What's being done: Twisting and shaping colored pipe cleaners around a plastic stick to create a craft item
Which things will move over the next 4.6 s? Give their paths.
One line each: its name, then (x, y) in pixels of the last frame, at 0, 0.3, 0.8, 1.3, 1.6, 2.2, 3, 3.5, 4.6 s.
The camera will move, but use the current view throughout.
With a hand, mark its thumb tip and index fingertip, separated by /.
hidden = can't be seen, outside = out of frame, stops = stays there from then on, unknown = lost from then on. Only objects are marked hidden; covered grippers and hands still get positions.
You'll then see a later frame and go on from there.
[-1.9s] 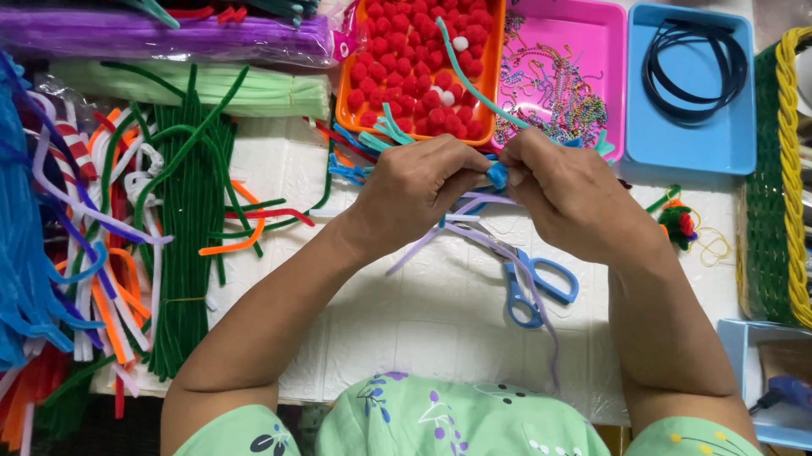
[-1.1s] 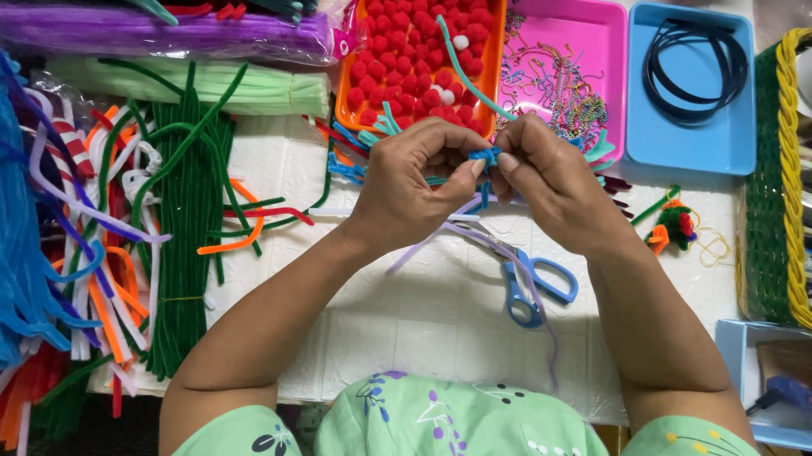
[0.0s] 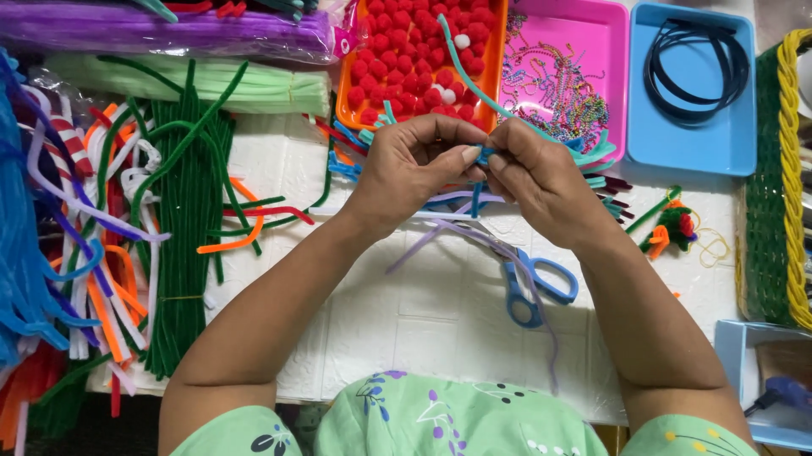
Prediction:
blue pipe cleaner flower: (485, 156) (481, 150) (480, 151) (481, 159) (484, 159) (474, 178) (483, 156) (467, 161) (478, 154)
left hand: (474, 154)/(482, 137) (479, 157)/(490, 130) (474, 151)/(486, 145) (466, 152)/(480, 149) (475, 153)/(488, 145) (463, 162)/(475, 167) (477, 153)/(483, 137) (466, 177)/(475, 155) (473, 154)/(478, 145)
right hand: (494, 157)/(482, 167) (496, 157)/(487, 164) (492, 153)/(491, 147) (496, 158)/(494, 156) (502, 156)/(498, 152) (486, 170)/(488, 172) (501, 158)/(502, 167) (482, 167)/(488, 175) (490, 151)/(492, 153)

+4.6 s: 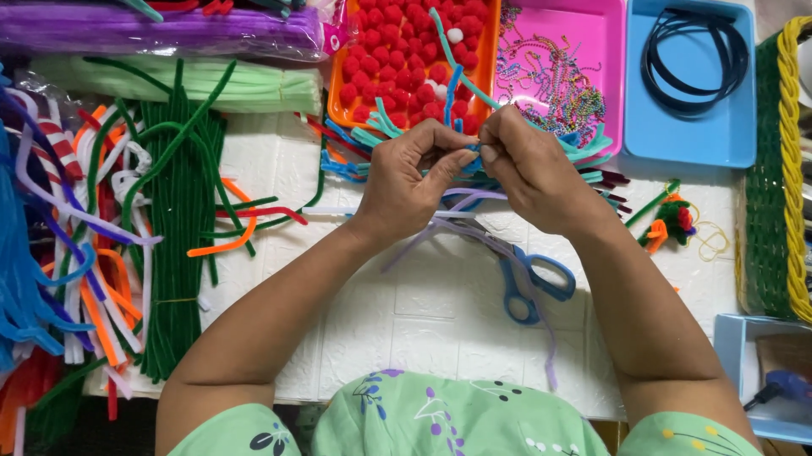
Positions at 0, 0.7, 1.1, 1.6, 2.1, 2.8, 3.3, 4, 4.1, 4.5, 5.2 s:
blue pipe cleaner flower: (473, 151) (471, 137) (472, 142) (480, 151) (481, 166) (471, 148) (474, 158) (482, 156) (482, 156) (475, 147) (468, 153)
left hand: (467, 150)/(472, 141) (464, 129)/(467, 118) (467, 147)/(468, 116) (466, 150)/(475, 140) (477, 161)/(486, 161) (462, 139)/(464, 148) (464, 142)/(466, 139) (473, 150)/(484, 134) (474, 150)/(484, 139) (462, 141)/(468, 134) (460, 135)/(466, 135)
right hand: (485, 147)/(487, 149) (478, 151)/(476, 144) (489, 150)/(485, 148) (496, 151)/(491, 155) (499, 160)/(491, 164) (486, 151)/(479, 150) (491, 154)/(480, 165) (494, 148)/(483, 164) (493, 149)/(478, 162) (493, 144)/(479, 144) (477, 157)/(475, 139)

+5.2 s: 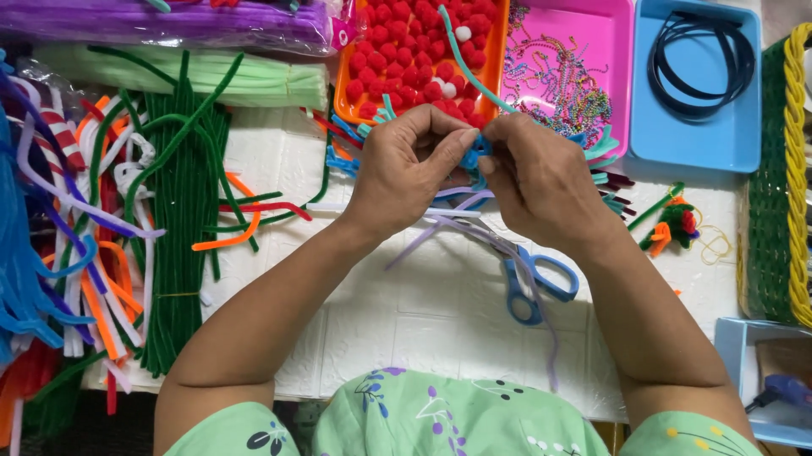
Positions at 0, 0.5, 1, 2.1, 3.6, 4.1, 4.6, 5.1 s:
blue pipe cleaner flower: (476, 152) (470, 159) (468, 145) (499, 153) (480, 134) (482, 149) (477, 146) (502, 194)
left hand: (469, 133)/(475, 134) (468, 137)/(465, 147) (460, 121)/(464, 129) (498, 163)/(503, 139) (473, 144)/(473, 122) (478, 158)/(483, 131) (473, 145)/(480, 125) (498, 192)/(500, 171)
right hand: (485, 156)/(483, 137) (476, 166)/(475, 153) (476, 160)/(467, 122) (495, 155)/(495, 158) (492, 141)/(483, 149) (496, 155)/(492, 164) (496, 141)/(491, 145) (499, 148)/(498, 149)

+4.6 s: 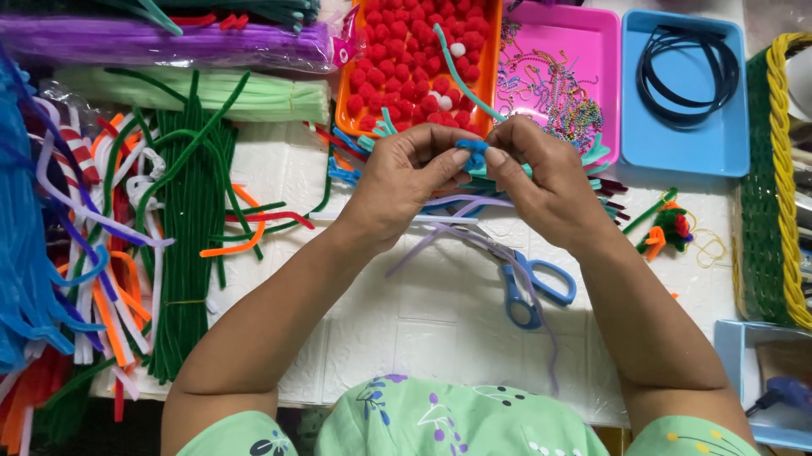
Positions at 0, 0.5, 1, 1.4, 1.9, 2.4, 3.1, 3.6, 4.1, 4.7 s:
blue pipe cleaner flower: (472, 155) (498, 200) (485, 162) (492, 180) (494, 191) (497, 185) (484, 170) (484, 177) (488, 163) (486, 172)
left hand: (468, 153)/(474, 135) (493, 198)/(495, 179) (483, 162)/(488, 150) (487, 172)/(490, 158) (486, 186)/(488, 171) (495, 187)/(500, 166) (481, 164)/(485, 152) (484, 189)/(483, 157) (484, 173)/(481, 153) (479, 176)/(474, 167)
right hand: (490, 150)/(485, 153) (494, 156)/(492, 157) (511, 146)/(506, 147) (514, 177)/(515, 179) (510, 184)/(510, 192) (514, 181)/(506, 189) (500, 168)/(493, 171) (497, 174)/(490, 185) (499, 176)/(475, 164) (492, 179)/(497, 199)

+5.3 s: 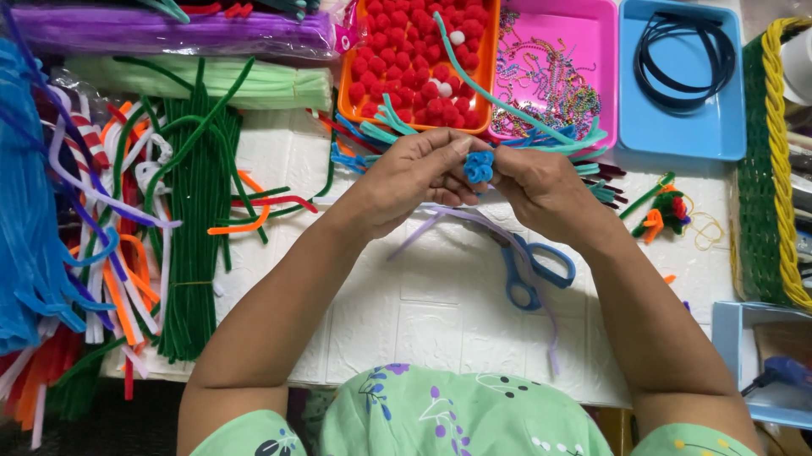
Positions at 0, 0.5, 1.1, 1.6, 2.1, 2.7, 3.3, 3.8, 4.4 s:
blue pipe cleaner flower: (478, 166) (474, 180) (478, 173) (476, 166) (447, 134) (416, 116) (437, 143) (425, 132) (435, 139)
straight teal pipe cleaner: hidden hidden hidden hidden (485, 153) (482, 151) (499, 131) (505, 125) (504, 139)
left hand: (470, 141)/(489, 149) (469, 182)/(481, 168) (477, 178)/(495, 165) (476, 173)/(492, 157) (453, 143)/(458, 136) (424, 129)/(427, 126) (443, 153)/(445, 138) (425, 148)/(428, 137) (443, 147)/(436, 150)
right hand: (493, 170)/(505, 187) (504, 176)/(475, 168) (506, 175)/(488, 182) (494, 172)/(493, 174) (493, 168)/(484, 158) (491, 154)/(488, 153) (530, 133)/(523, 137) (539, 129)/(526, 131) (539, 145)/(536, 149)

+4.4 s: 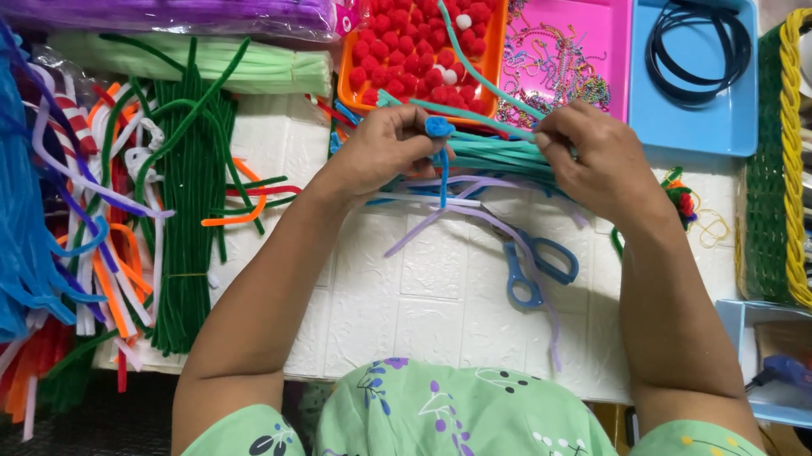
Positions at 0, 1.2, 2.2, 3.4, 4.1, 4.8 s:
curved teal pipe cleaner: (500, 94) (576, 115) (514, 125) (581, 148) (560, 144) (561, 143)
left hand: (447, 138)/(439, 141) (425, 110)/(431, 94) (482, 112)/(488, 108) (488, 104)/(490, 100) (470, 102)/(475, 90) (480, 95)/(484, 92)
right hand: (546, 138)/(542, 141) (597, 114)/(588, 114) (494, 119)/(487, 69) (513, 99)/(517, 112) (494, 118)/(490, 128) (506, 118)/(500, 129)

